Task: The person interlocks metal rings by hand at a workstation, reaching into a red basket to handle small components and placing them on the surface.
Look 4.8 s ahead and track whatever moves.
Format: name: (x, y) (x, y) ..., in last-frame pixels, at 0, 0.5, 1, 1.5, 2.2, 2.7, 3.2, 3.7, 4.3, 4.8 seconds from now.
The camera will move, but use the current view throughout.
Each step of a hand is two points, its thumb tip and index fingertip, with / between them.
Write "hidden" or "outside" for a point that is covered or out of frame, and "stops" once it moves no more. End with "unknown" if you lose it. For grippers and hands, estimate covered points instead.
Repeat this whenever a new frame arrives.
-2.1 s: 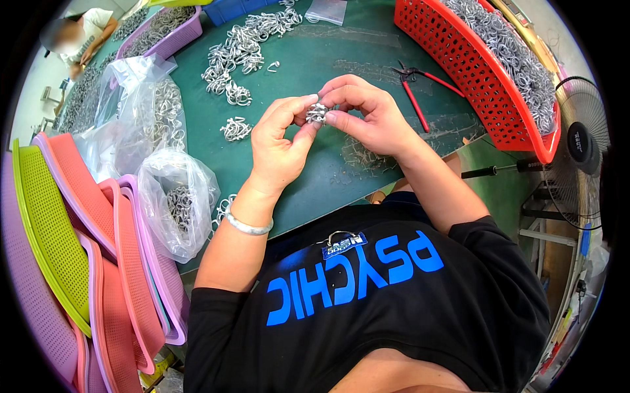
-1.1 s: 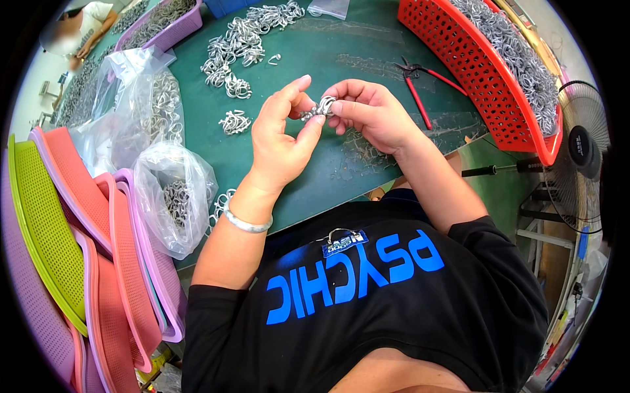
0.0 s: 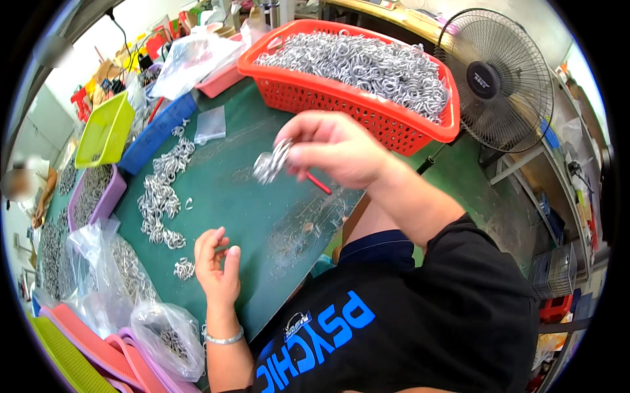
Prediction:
bunch of interlocked silver rings: (272, 162) (383, 32) hidden hidden hidden hidden hidden hidden hidden hidden
small bunch of silver rings: (179, 131) (179, 131) (179, 131) (179, 131) (179, 131) (179, 131) (177, 134) (211, 229) (237, 255) (246, 255)
left hand: (233, 249)/(222, 230) (237, 249)/(230, 232) (245, 246)/(237, 233) (251, 244)/(244, 233) (253, 243)/(246, 232) (252, 245)/(245, 234) (251, 244)/(245, 234) (217, 238)/(208, 231) (222, 253)/(222, 240) (247, 257)/(239, 253)
right hand: (293, 153)/(280, 145) (387, 30)/(387, 27) (254, 78)/(244, 68) (189, 129)/(180, 125) (216, 177)/(216, 176) (186, 130)/(180, 129) (181, 134)/(181, 133) (223, 225)/(221, 223) (216, 171)/(213, 167) (219, 154)/(218, 145)

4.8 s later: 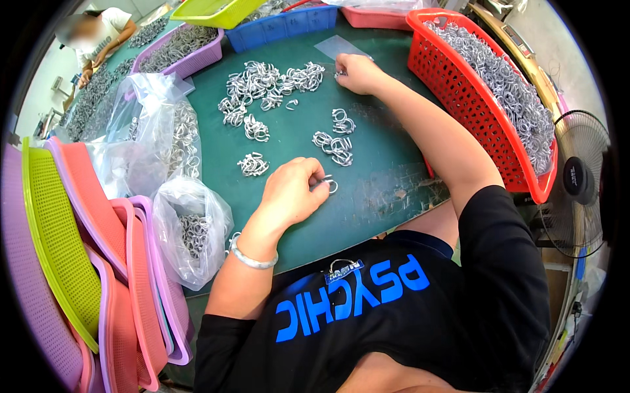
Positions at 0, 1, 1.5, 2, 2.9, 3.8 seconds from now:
small bunch of silver rings: (328, 185) (324, 160) (326, 165) (328, 168) (343, 179) hidden
small silver ring piece: (339, 75) (354, 152) (344, 156) (342, 156) hidden hidden
left hand: (325, 187)/(318, 179) (317, 158)/(321, 151) (318, 159)/(327, 160) (320, 162)/(330, 174) (324, 172)/(335, 190) (320, 164)/(327, 184)
right hand: (339, 79)/(342, 70) (355, 160)/(348, 145) (348, 165)/(341, 138) (347, 166)/(338, 141) (340, 184)/(331, 171) (513, 57)/(516, 54)

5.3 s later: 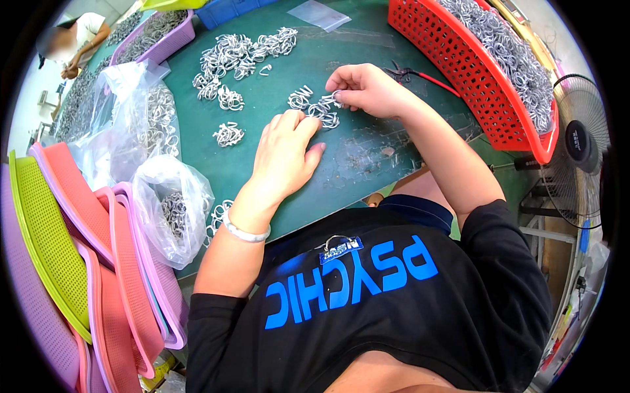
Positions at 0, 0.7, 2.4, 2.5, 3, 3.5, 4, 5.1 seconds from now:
bunch of interlocked silver rings: (330, 101) (321, 123) (331, 126) (331, 126) (329, 124) (328, 128) (452, 39) hidden
left hand: (318, 147)/(323, 122) (309, 131)/(318, 98) (314, 130)/(318, 119) (314, 130)/(318, 120) (314, 132)/(314, 123) (312, 133)/(317, 118) (304, 135)/(309, 116) (302, 140)/(301, 134)
right hand: (338, 96)/(332, 91) (327, 114)/(321, 116) (335, 103)/(325, 118) (336, 103)/(325, 118) (338, 103)/(329, 118) (334, 123)/(328, 118) (424, 52)/(421, 45) (324, 140)/(331, 118)

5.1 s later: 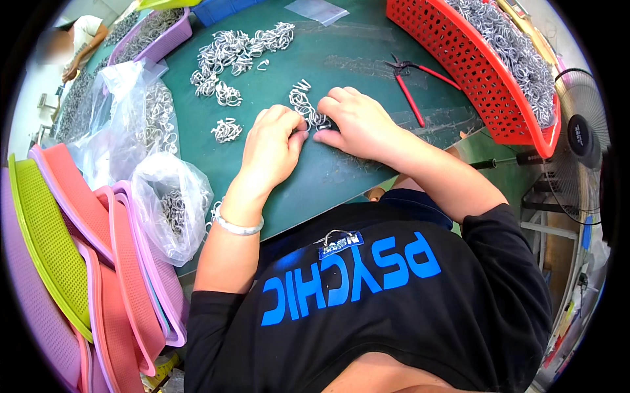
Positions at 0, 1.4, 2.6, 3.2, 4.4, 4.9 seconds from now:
bunch of interlocked silver rings: (314, 117) (306, 103) (309, 98) (302, 104) stops
left hand: (300, 135)/(299, 129) (298, 122)/(296, 117) (300, 117)/(298, 107) (284, 109)/(295, 104) (285, 104)/(301, 107) (294, 117)/(301, 104)
right hand: (322, 134)/(329, 112) (322, 105)/(321, 94) (333, 88)/(324, 79) (317, 95)/(311, 89) (312, 98)/(306, 92) (320, 97)/(309, 90)

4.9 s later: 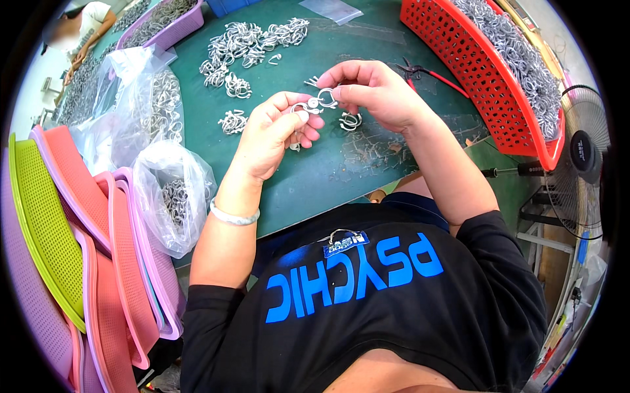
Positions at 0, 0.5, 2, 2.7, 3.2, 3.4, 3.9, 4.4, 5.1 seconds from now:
bunch of interlocked silver rings: (319, 101) (315, 109) (316, 102) (318, 102) (319, 105) (317, 105) (316, 99) (329, 92) (323, 96)
few linked silver rings: hidden hidden (309, 119) (315, 121) (321, 126) (322, 126) (315, 120) (328, 132) (315, 136)
left hand: (306, 112)/(312, 100) (299, 103)/(315, 98) (307, 108)/(311, 108) (312, 117)/(310, 120) (317, 120)/(314, 125) (320, 121)/(316, 127) (313, 110)/(309, 112) (323, 129)/(325, 128) (308, 110)/(304, 94)
right hand: (333, 94)/(322, 86) (324, 112)/(326, 105) (327, 96)/(332, 94) (328, 98)/(335, 95) (326, 99)/(333, 99) (324, 99)/(331, 98) (324, 92)/(324, 91) (335, 85)/(333, 83) (336, 84)/(329, 85)

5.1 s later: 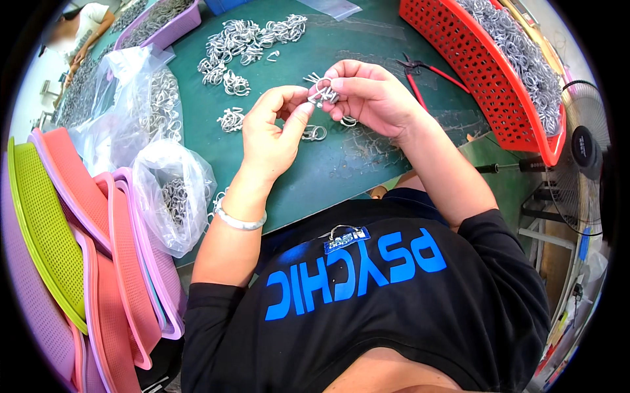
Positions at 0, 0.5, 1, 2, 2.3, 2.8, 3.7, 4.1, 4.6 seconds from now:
bunch of interlocked silver rings: (323, 92) (323, 96) (325, 95) (316, 96) (315, 96) (314, 96) (312, 104) (310, 105) (302, 102)
left hand: (307, 107)/(304, 91) (308, 109)/(309, 101) (306, 107)/(309, 96) (312, 110)/(303, 89) (311, 109)/(302, 91) (313, 111)/(302, 92) (294, 97)/(300, 108) (295, 99)/(301, 109) (290, 99)/(295, 108)
right hand: (336, 80)/(329, 81) (329, 88)/(326, 86) (332, 81)/(328, 82) (325, 91)/(319, 93) (324, 92)/(319, 93) (322, 90)/(319, 92) (327, 111)/(325, 102) (319, 109)/(322, 101) (312, 104)/(311, 97)

